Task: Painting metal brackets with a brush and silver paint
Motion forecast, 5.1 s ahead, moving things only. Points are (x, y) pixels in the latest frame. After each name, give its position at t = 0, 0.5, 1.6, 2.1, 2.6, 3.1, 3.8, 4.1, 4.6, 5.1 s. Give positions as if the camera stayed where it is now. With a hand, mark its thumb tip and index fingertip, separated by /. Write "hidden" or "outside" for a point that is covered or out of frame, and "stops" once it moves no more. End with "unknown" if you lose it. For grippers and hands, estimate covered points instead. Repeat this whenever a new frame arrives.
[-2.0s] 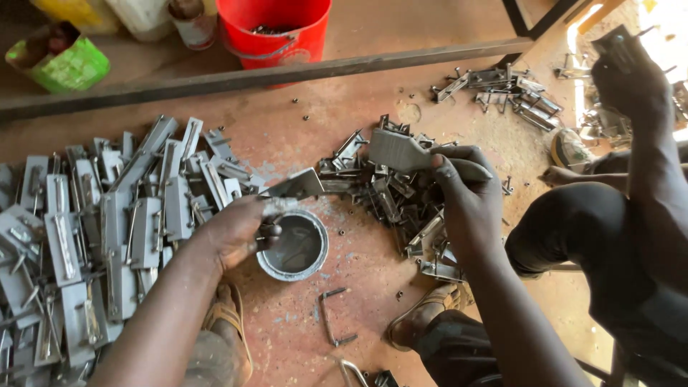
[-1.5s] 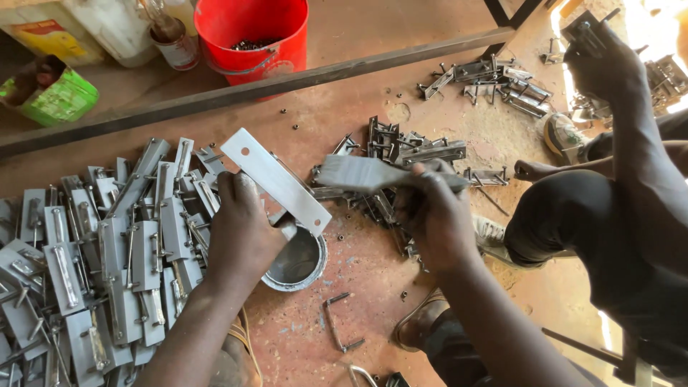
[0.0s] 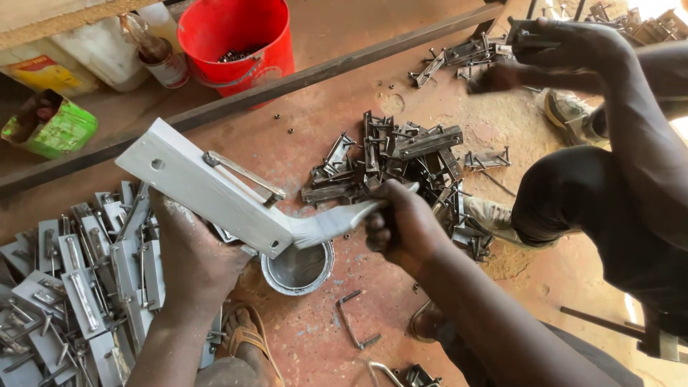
paint-covered flat brush: (349, 217) (369, 195) hidden hidden hidden (380, 252) (377, 260) (380, 262) (381, 266) (355, 206)
metal angle bracket with two holes: (206, 189) (263, 205) (251, 209) (256, 198) (267, 200) (280, 193) (292, 204) (297, 206) (303, 208) (324, 215)
U-shaped two-bolt clamp: (349, 321) (349, 321) (349, 321) (353, 308) (347, 167) (327, 198) (315, 205) (320, 207) (321, 207) (314, 225)
left hand: (285, 214)/(193, 162) (265, 253)/(249, 210) (251, 256)/(224, 214) (276, 240)/(235, 211) (277, 242)/(248, 210) (287, 239)/(260, 206) (287, 249)/(273, 206) (291, 250)/(278, 206) (294, 249)/(282, 199) (314, 261)/(306, 207)
right hand: (372, 191)/(373, 198) (378, 176)/(380, 183) (372, 283)/(379, 281) (354, 304)/(363, 310) (373, 189)/(371, 182) (345, 202)/(330, 195) (333, 208)/(327, 205) (333, 211)/(328, 208) (331, 216)/(331, 204) (315, 234)/(335, 213)

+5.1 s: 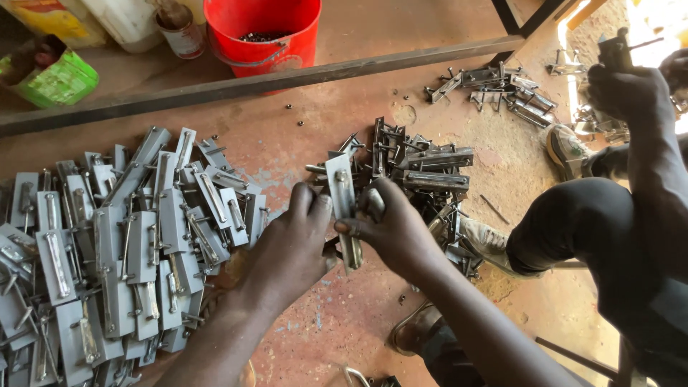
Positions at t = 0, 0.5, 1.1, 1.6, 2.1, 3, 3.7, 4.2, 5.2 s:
paint-covered flat brush: (375, 204) (379, 212) hidden hidden hidden (380, 263) (405, 233) (430, 278) (391, 261)
metal angle bracket with two holes: (343, 209) (344, 210) (327, 211) outside outside hidden hidden hidden hidden
metal angle bracket with two holes: hidden hidden hidden hidden hidden (385, 226) (391, 196) (387, 275) (356, 222)
U-shaped two-bolt clamp: hidden hidden hidden hidden hidden hidden hidden (364, 251) (331, 186)
left hand: (326, 254)/(327, 198) (323, 247)/(317, 218) (319, 223)/(324, 221) outside outside (358, 231)/(341, 251) (381, 311)/(368, 292) (393, 215)/(380, 234) (344, 173)/(345, 192)
right hand: (332, 227)/(353, 209) (358, 231)/(365, 209) (330, 247)/(334, 217) (319, 292)/(315, 277) (337, 281)/(346, 278) (375, 270)/(375, 271) (390, 207)/(394, 206) (387, 226)/(380, 211) (363, 198)/(360, 210)

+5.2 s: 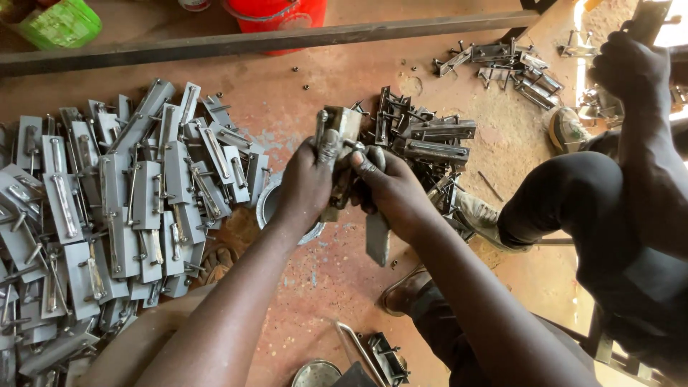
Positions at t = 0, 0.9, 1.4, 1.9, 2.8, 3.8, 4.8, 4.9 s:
paint-covered flat brush: (376, 220) (393, 242) (383, 255) (375, 229) (390, 220) stops
metal angle bracket with two holes: (340, 161) (323, 166) (350, 174) (306, 167) (379, 170) (391, 160) (376, 164) (370, 166)
U-shaped two-bolt clamp: (323, 140) (362, 174) (353, 172) (361, 187) (343, 219) stops
left hand: (337, 129)/(337, 152) (293, 150)/(304, 157) (330, 179)/(328, 176) (293, 162)/(298, 164) (336, 161)/(329, 172) (256, 129)/(231, 122) (81, 62)/(58, 76) (49, 53)/(45, 59)
right hand: (354, 157)/(351, 170) (357, 183)/(365, 177) (334, 194)/(352, 184) (362, 207)/(368, 196) (369, 147)/(377, 155) (375, 142)/(386, 148) (371, 155)/(385, 148) (371, 156)/(383, 150)

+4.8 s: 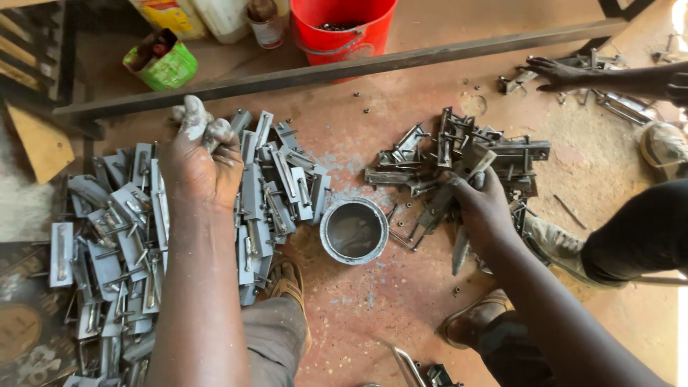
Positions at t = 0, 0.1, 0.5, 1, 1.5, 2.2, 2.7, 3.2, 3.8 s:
paint-covered flat brush: (462, 241) (462, 238) (457, 241) (456, 241) (455, 243) (454, 248) (459, 231) (455, 229) (421, 235)
metal angle bracket with two holes: (456, 186) (454, 187) (450, 189) (448, 188) (447, 193) (447, 200) (460, 186) (455, 179) (344, 126)
left hand: (199, 99)/(183, 112) (179, 94)/(176, 99) (185, 100)/(188, 107) (102, 105)/(168, 151) (182, 100)/(167, 98) (130, 104)/(158, 139) (288, 136)/(249, 104) (399, 203)/(417, 186) (315, 135)/(316, 129)
right hand: (439, 175)/(453, 168) (438, 175)/(451, 169) (435, 178)/(448, 175) (435, 175)/(446, 175) (440, 183)/(443, 185) (438, 184)/(441, 178) (467, 155)/(466, 168) (484, 138)/(466, 163) (415, 177)/(408, 198)

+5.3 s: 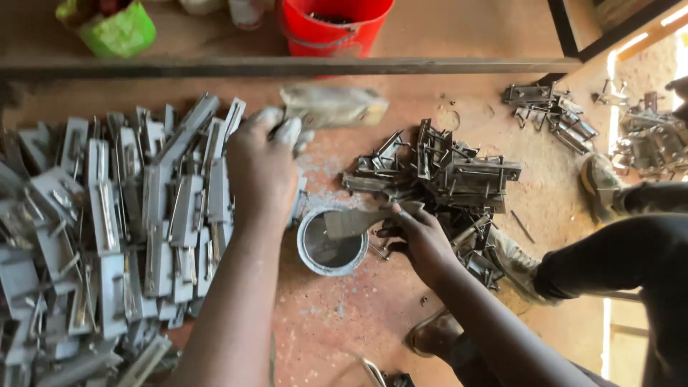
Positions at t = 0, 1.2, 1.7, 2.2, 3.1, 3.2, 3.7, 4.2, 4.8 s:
paint-covered flat brush: (365, 219) (438, 145) (454, 147) (464, 151) (455, 138) (463, 142) (493, 145) (484, 147) (487, 147)
metal angle bracket with two holes: (331, 108) (405, 154) (381, 132) (406, 166) (406, 190) (405, 187) (356, 179) (357, 174) (314, 164)
left hand: (292, 117)/(293, 111) (361, 159)/(371, 151) (338, 141)/(347, 130) (365, 167)/(374, 160) (374, 186)/(379, 180) (374, 182)/(379, 177) (329, 189)/(338, 175) (333, 175)/(336, 172) (307, 167)/(312, 162)
right hand: (391, 202)/(386, 210) (462, 138)/(461, 144) (480, 137)/(481, 144) (473, 138)/(478, 135) (475, 122)/(471, 121) (485, 124)/(479, 126) (518, 125)/(510, 132) (509, 127)/(502, 133) (515, 126)/(507, 134)

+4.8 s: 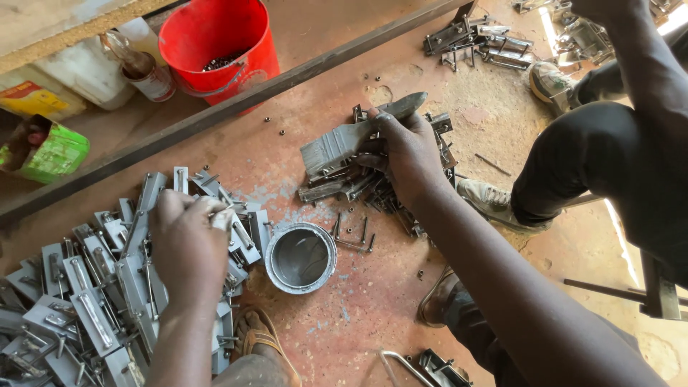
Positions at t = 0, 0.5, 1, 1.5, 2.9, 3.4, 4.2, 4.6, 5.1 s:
paint-covered flat brush: (357, 134) (336, 158) (350, 164) (330, 162) (363, 151) (331, 152) (369, 157) (327, 170) (354, 174)
metal angle bracket with two holes: (220, 211) (267, 201) (253, 186) (276, 187) (258, 192) (332, 222) (232, 229) (259, 219) (232, 199)
left hand: (214, 216)/(220, 210) (229, 221)/(231, 205) (212, 198)/(210, 196) (235, 200)/(235, 193) (220, 195)/(222, 192) (296, 214)/(302, 206) (201, 224)/(207, 216) (220, 221)/(223, 211) (183, 220)/(185, 206)
right hand: (367, 107)/(372, 114) (341, 138)/(348, 139) (344, 151)/(351, 150) (333, 146)/(335, 143) (359, 137)/(366, 136) (339, 132)/(338, 133) (372, 136)/(374, 138) (330, 159)/(332, 153) (354, 167)/(352, 161)

